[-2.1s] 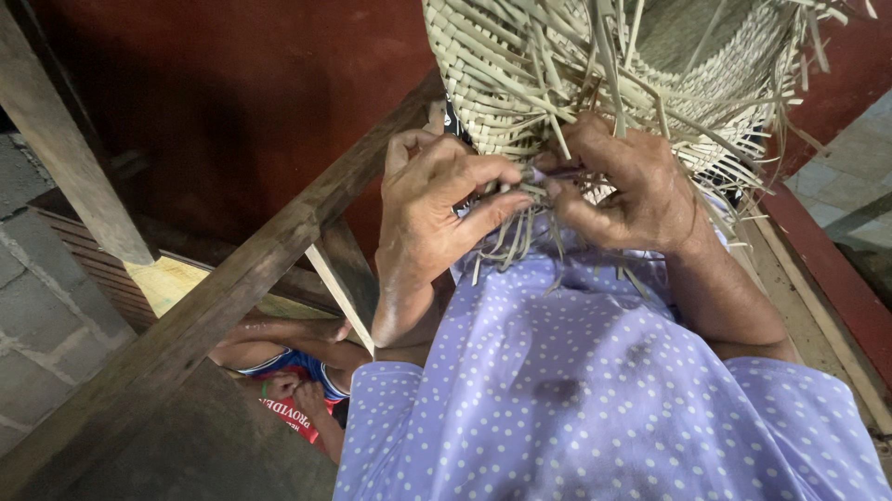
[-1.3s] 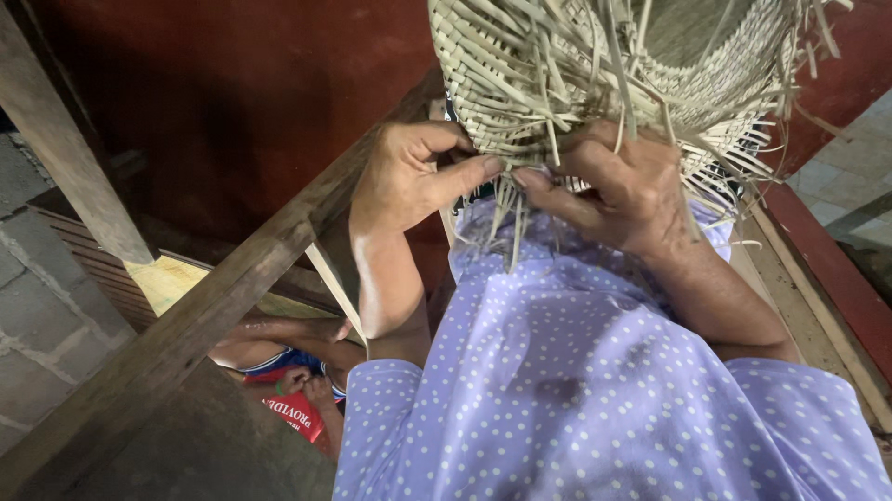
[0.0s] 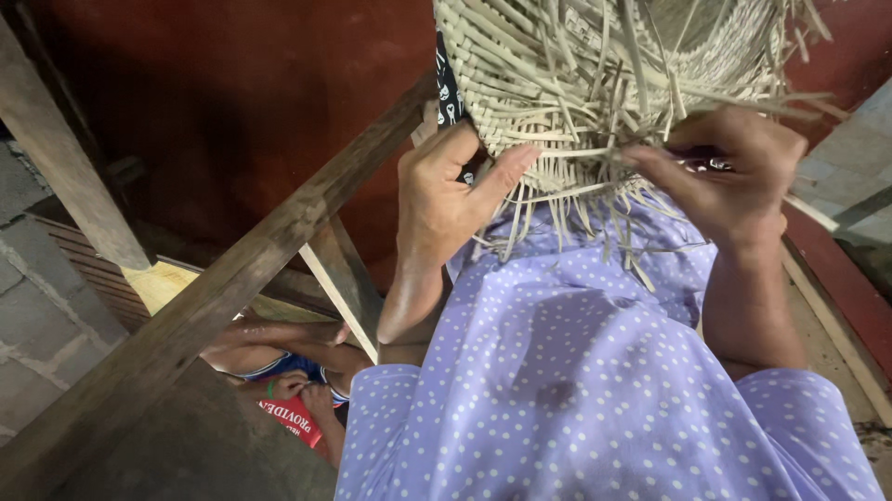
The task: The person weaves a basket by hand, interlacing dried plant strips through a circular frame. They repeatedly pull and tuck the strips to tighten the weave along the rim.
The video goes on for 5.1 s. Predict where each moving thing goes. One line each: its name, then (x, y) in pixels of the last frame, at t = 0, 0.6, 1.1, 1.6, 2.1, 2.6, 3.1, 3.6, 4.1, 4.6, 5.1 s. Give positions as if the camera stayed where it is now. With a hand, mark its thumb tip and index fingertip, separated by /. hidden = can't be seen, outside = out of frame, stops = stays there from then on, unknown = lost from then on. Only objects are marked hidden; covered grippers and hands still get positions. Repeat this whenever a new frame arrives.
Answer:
woven straw basket: (606, 84) (622, 75) (611, 79) (606, 80) (602, 77) (603, 75) (608, 74) (610, 66) (609, 58) (617, 50) (627, 60)
left hand: (532, 154)/(479, 177) (521, 164)/(515, 162) (519, 166)/(511, 170) (521, 156)/(486, 197) (507, 169)/(512, 166) (490, 153)/(497, 174) (512, 202)/(500, 174) (510, 318)/(520, 307) (393, 322)/(314, 443) unknown
right hand: (624, 162)/(677, 157) (576, 157)/(605, 162) (546, 166)/(580, 165) (539, 176)/(573, 172) (535, 171)/(561, 160) (521, 181)/(570, 168) (547, 184)/(573, 170) (543, 172)/(569, 152) (536, 168)/(566, 150) (535, 162)/(572, 147) (546, 166)/(569, 154)

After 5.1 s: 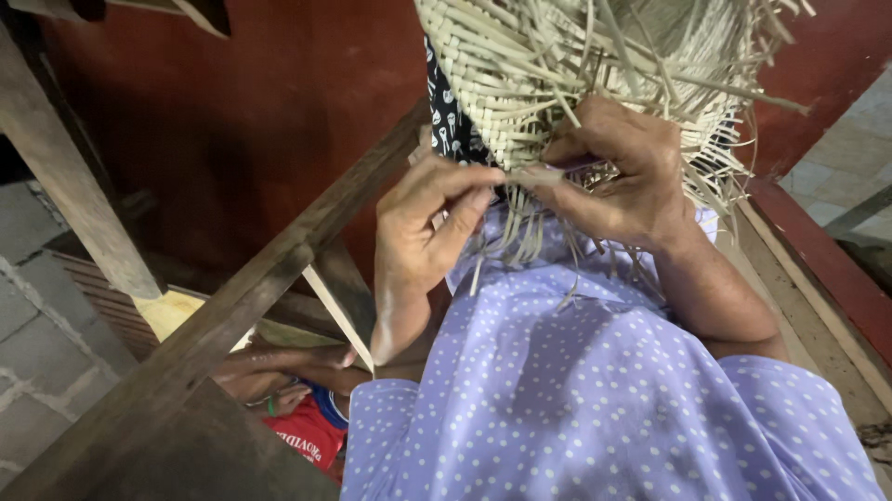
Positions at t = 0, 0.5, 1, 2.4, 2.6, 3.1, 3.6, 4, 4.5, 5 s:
woven straw basket: (588, 77) (591, 71) (584, 75) (583, 77) (579, 77) (584, 83) (589, 81) (580, 88) (576, 91) (573, 83)
left hand: (483, 190)/(491, 175) (471, 218)/(473, 209) (465, 181)/(470, 164) (514, 194)/(510, 158) (526, 200)/(506, 186) (501, 173)/(478, 136) (479, 164)/(463, 180) (476, 159)/(465, 163) (439, 178)/(427, 175) (427, 259)/(416, 246)
right hand: (522, 174)/(544, 164) (505, 181)/(556, 165) (508, 185)/(549, 164) (533, 183)/(537, 168) (521, 181)/(533, 163) (516, 172)/(534, 165) (518, 163)/(558, 163) (547, 158)/(614, 145) (549, 168)/(632, 149) (561, 165)/(628, 154)

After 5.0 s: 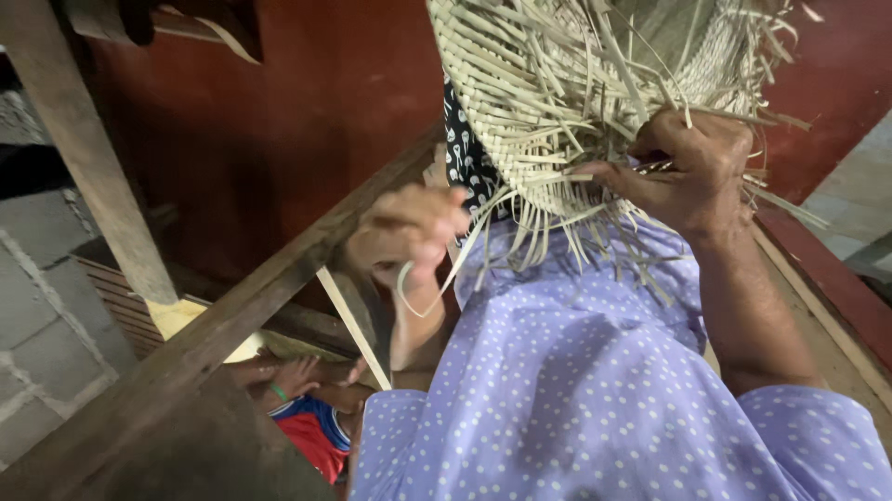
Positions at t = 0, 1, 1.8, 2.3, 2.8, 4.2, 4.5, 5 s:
woven straw basket: (596, 92) (575, 96) (590, 90) (571, 92) (590, 88) (590, 82) stops
left hand: (447, 260)/(437, 247) (466, 183)/(436, 200) (524, 173)/(511, 183) (486, 160)/(466, 173) (494, 158)/(481, 169) (488, 154)/(492, 175) (488, 161)/(493, 178) (497, 182)/(503, 198)
right hand: (582, 173)/(650, 164) (676, 160)/(742, 158) (704, 171)/(747, 168) (885, 138)/(854, 143) (862, 188)/(873, 198) (522, 158)/(549, 162) (517, 162)/(547, 163) (519, 179)/(551, 177)

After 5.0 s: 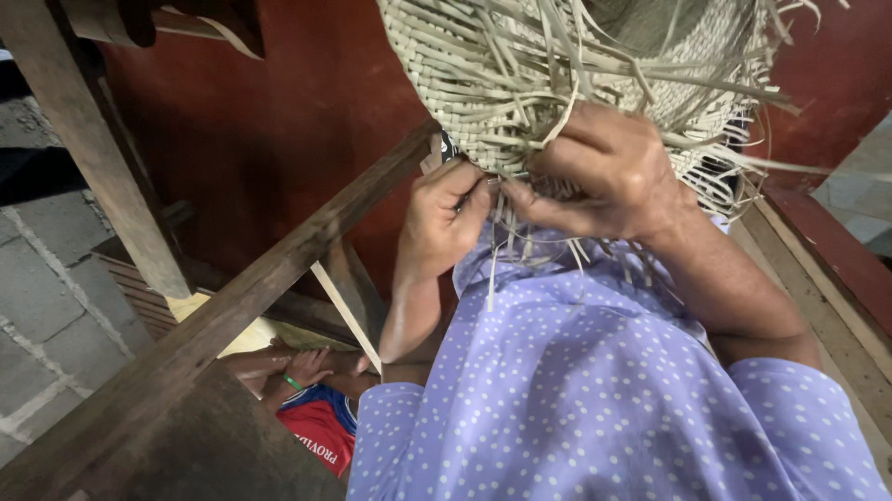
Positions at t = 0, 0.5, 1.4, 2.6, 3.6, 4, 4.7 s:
woven straw basket: (574, 77) (581, 79) (583, 72) (592, 76) stops
left hand: (489, 181)/(495, 197) (513, 196)/(485, 175) unknown
right hand: (510, 178)/(542, 175) (514, 176)/(540, 152) (508, 168)/(547, 154) (521, 161)/(579, 156) (521, 167)/(577, 158) (533, 156)/(564, 153) (519, 165)/(565, 155)

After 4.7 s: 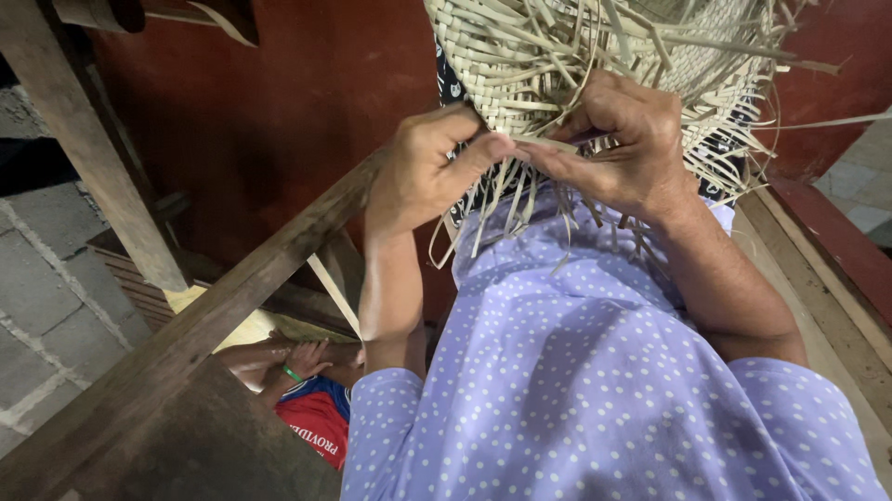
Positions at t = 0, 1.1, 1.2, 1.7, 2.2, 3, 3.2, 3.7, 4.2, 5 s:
woven straw basket: (596, 63) (596, 73) (590, 76) (579, 85) (602, 75) (604, 59) (603, 58) (596, 58) (610, 9) (595, 5)
small purple weaving tool: (585, 143) hidden hidden hidden hidden (577, 131) (579, 123) hidden hidden hidden
left hand: (498, 146)/(465, 168) (505, 133)/(498, 172) (487, 132)/(490, 162) (468, 109)/(462, 149) (491, 105)/(482, 143) (499, 117)/(501, 120) (499, 116)/(501, 119) (498, 117)/(499, 131) (502, 117)/(503, 125) (504, 125)/(508, 138)
right hand: (516, 154)/(565, 143) (569, 151)/(642, 121) (600, 132)/(700, 126) unknown

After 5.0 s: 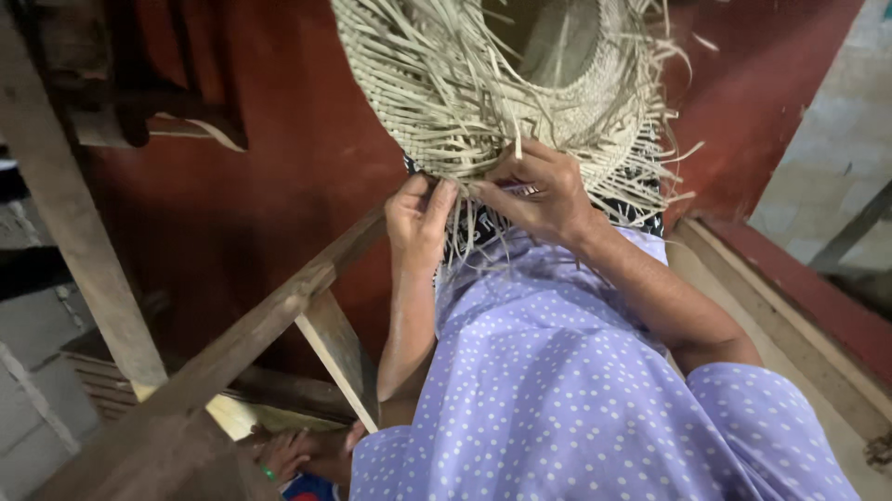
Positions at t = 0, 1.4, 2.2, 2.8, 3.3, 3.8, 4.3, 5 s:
woven straw basket: (509, 86) (513, 79) (514, 133) (533, 135) (527, 152) (524, 159) stops
small purple weaving tool: hidden (519, 192) (491, 227) (509, 229) (512, 243) (507, 248) (497, 246) (485, 245)
left hand: (452, 181)/(457, 191) (455, 206)/(459, 199) (408, 362)/(407, 347) (434, 234)/(447, 227) (440, 319)/(445, 304) (441, 273)/(437, 262) (434, 261)/(434, 256) (456, 262)/(433, 246)
right hand: (473, 184)/(490, 181) (469, 202)/(480, 189) (472, 236)/(467, 214) (484, 240)/(486, 218) (484, 258)/(497, 232) (470, 256)/(506, 242) (459, 254)/(494, 240) (466, 253)/(475, 240)

